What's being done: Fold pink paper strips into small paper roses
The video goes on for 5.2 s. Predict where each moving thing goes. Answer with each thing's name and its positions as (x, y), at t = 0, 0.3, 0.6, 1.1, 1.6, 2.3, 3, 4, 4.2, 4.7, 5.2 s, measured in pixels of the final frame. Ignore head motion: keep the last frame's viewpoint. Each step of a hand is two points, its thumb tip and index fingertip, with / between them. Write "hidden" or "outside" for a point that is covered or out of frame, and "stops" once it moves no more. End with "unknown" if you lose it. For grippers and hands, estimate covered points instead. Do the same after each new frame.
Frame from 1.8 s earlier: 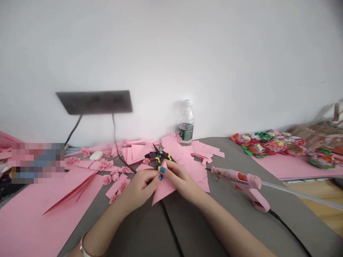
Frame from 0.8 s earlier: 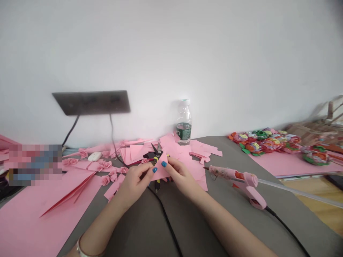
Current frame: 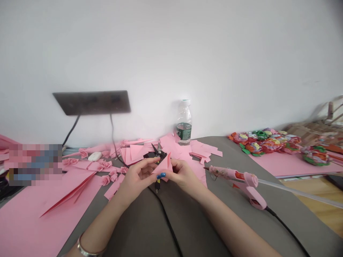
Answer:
small pink paper square: (163, 166) (158, 164) (162, 169) (159, 166) (156, 177) (154, 181) (153, 182) (158, 170) (161, 167) (160, 167) (155, 178)
left hand: (161, 173)/(162, 161) (154, 164)/(156, 169) (153, 167)/(156, 166) (159, 168)/(155, 170) (154, 163)/(152, 172) (155, 167)/(155, 175) (153, 165)/(149, 174) (163, 173)/(157, 186) (161, 170)/(158, 185) (165, 178)/(160, 184) (156, 167)/(157, 179)
right hand: (158, 172)/(165, 176) (162, 163)/(162, 167) (165, 160)/(163, 163) (166, 157)/(161, 161) (159, 166)/(163, 174) (157, 170)/(163, 181) (157, 168)/(167, 180) (164, 159)/(169, 171) (168, 156)/(173, 169) (168, 157)/(173, 168) (160, 164)/(168, 177)

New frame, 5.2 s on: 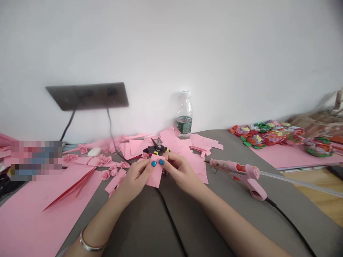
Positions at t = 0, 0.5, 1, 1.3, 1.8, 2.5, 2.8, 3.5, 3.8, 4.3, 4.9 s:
small pink paper square: (155, 172) (155, 171) (159, 163) (159, 162) (161, 160) (153, 167) (151, 171) (155, 158) (155, 158) (162, 162) (158, 163)
left hand: (155, 161)/(157, 173) (156, 161)/(156, 173) (156, 162)/(146, 174) (155, 162)/(147, 174) (153, 163)/(145, 174) (151, 159)/(144, 172) (148, 158)/(144, 171) (158, 162)/(156, 162) (151, 156)/(143, 166) (147, 154)/(151, 155) (157, 161)/(155, 165)
right hand: (160, 158)/(167, 171) (160, 158)/(166, 170) (164, 153)/(170, 164) (165, 152)/(170, 164) (167, 150)/(171, 162) (154, 165)/(160, 174) (152, 170)/(157, 179) (157, 167)/(164, 172) (161, 158)/(168, 164) (169, 154)/(168, 156) (159, 157)/(163, 164)

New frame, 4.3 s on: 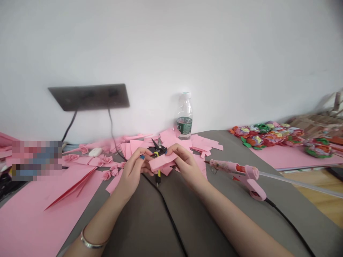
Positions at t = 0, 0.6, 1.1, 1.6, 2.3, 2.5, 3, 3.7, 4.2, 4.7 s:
small pink paper square: (162, 162) (158, 164) (154, 171) (154, 172) (154, 172) (154, 175) (154, 174) (160, 175) (160, 168) (161, 160)
left hand: (148, 154)/(151, 156) (157, 161)/(155, 165) (154, 158)/(153, 164) (153, 158)/(153, 165) (154, 159)/(152, 166) (154, 158)/(151, 168) (154, 160)/(152, 170) (159, 165)/(150, 178) (157, 164)/(146, 174) (152, 161)/(143, 172)
right hand: (169, 154)/(168, 157) (160, 158)/(163, 164) (157, 161)/(161, 169) (158, 160)/(161, 169) (158, 161)/(161, 170) (157, 163)/(161, 172) (156, 163)/(161, 172) (161, 157)/(168, 169) (166, 153)/(171, 165) (165, 151)/(169, 162)

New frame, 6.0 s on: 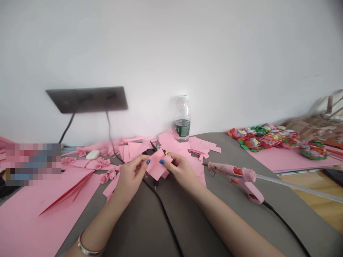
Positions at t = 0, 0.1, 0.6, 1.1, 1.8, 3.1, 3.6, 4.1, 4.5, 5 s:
small pink paper square: (156, 164) (155, 161) (161, 155) (155, 154) (157, 155) (155, 158) (154, 156) (155, 157) (155, 160) (155, 161)
left hand: (148, 160)/(152, 160) (147, 158)/(148, 157) (146, 167)/(157, 158) (149, 162)/(153, 160) (149, 163)/(151, 162) (154, 163)/(152, 157) (152, 161)/(147, 157) (155, 163)/(151, 163) (155, 166)/(154, 162) (156, 166)/(155, 161)
right hand: (160, 158)/(169, 166) (160, 159)/(169, 167) (169, 155)/(166, 147) (162, 160)/(161, 160) (163, 157)/(166, 151) (158, 160)/(158, 162) stops

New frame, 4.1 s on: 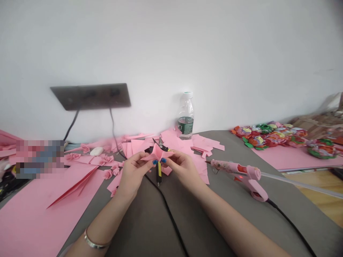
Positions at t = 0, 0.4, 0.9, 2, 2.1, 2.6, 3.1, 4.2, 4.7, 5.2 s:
small pink paper square: (158, 153) (158, 157) (158, 158) (157, 157) (157, 157) (157, 159) (159, 162) stops
left hand: (157, 159)/(153, 159) (158, 163)/(157, 159) (158, 162)/(157, 158) (160, 162)/(160, 157) (159, 160)/(160, 159) (162, 162)/(161, 161) (158, 159)/(158, 168) (162, 162)/(166, 162) (161, 161)/(164, 161) (161, 161)/(163, 163)
right hand: (160, 159)/(160, 161) (162, 160)/(160, 161) (161, 159)/(161, 161) (162, 158)/(163, 158) (162, 157)/(163, 160) (161, 158)/(164, 163) (162, 157)/(163, 166) (162, 158)/(165, 158) (168, 161)/(164, 163) (167, 162)/(164, 164)

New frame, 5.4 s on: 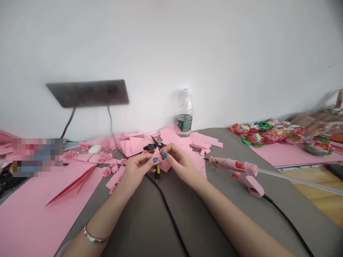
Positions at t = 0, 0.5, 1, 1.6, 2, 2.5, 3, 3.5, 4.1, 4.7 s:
small pink paper square: (157, 157) (156, 161) (154, 160) (154, 164) (159, 164) (159, 162) (157, 160) stops
left hand: (158, 158)/(160, 158) (156, 156)/(160, 163) (155, 155)/(157, 157) (156, 156)/(156, 163) (160, 162)/(161, 161) (158, 157)/(159, 159) (153, 153)/(155, 157) stops
right hand: (163, 153)/(162, 156) (160, 156)/(162, 160) (158, 158)/(161, 162) (158, 159)/(162, 164) (161, 155)/(164, 161) (165, 155)/(161, 154) (164, 158)/(155, 159) (163, 161)/(156, 163) stops

